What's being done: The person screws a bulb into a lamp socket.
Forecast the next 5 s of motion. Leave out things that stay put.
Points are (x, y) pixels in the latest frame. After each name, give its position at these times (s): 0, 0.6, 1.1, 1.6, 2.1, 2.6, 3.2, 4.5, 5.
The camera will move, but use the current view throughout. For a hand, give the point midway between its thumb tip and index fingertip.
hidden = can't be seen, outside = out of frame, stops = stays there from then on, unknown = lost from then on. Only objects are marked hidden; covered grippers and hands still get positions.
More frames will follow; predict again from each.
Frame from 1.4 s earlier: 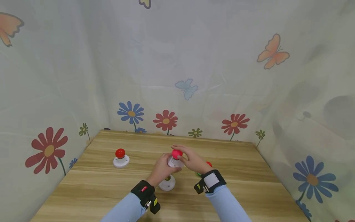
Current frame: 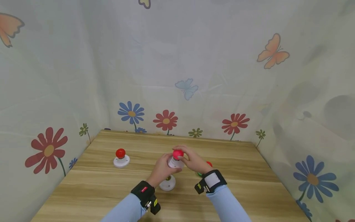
pink light bulb: (178, 154) (178, 153) (178, 154) (178, 154) (177, 154) (178, 153) (177, 154) (156, 135) (146, 146)
white lamp socket: (176, 163) (176, 162) (175, 163) (175, 163) (175, 163) (174, 163) (173, 163) (156, 143) (147, 152)
left hand: (182, 159) (182, 159) (182, 160) (182, 160) (182, 159) (183, 160) (182, 160) (162, 142) (153, 150)
right hand: (178, 153) (177, 151) (178, 152) (178, 153) (178, 152) (178, 152) (177, 152) (194, 174) (193, 174)

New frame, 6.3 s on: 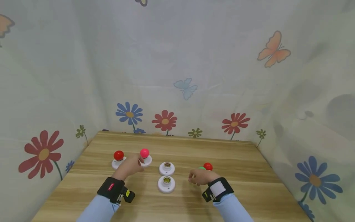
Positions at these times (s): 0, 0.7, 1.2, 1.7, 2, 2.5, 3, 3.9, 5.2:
white lamp socket: (166, 183) (167, 182) (168, 180) (174, 147) (175, 153) (174, 157) (174, 159) (174, 161) (175, 162)
green light bulb: (202, 169) (202, 169) (202, 169) (202, 169) (202, 169) (201, 171) (200, 173) (188, 145) (177, 153)
left hand: (148, 165) (170, 178) (171, 179) (178, 147) (179, 151) (178, 154) (178, 156) (179, 159) (182, 159)
right hand: (191, 179) (191, 180) (191, 180) (191, 181) (191, 181) (194, 170) (202, 164) (187, 144) (178, 150)

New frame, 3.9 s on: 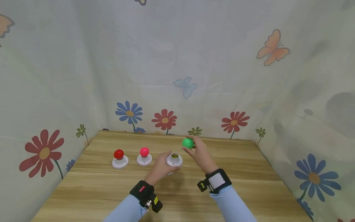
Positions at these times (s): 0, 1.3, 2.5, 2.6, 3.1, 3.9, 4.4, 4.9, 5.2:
green light bulb: (187, 144) (177, 151) stops
right hand: (187, 143) (178, 149) stops

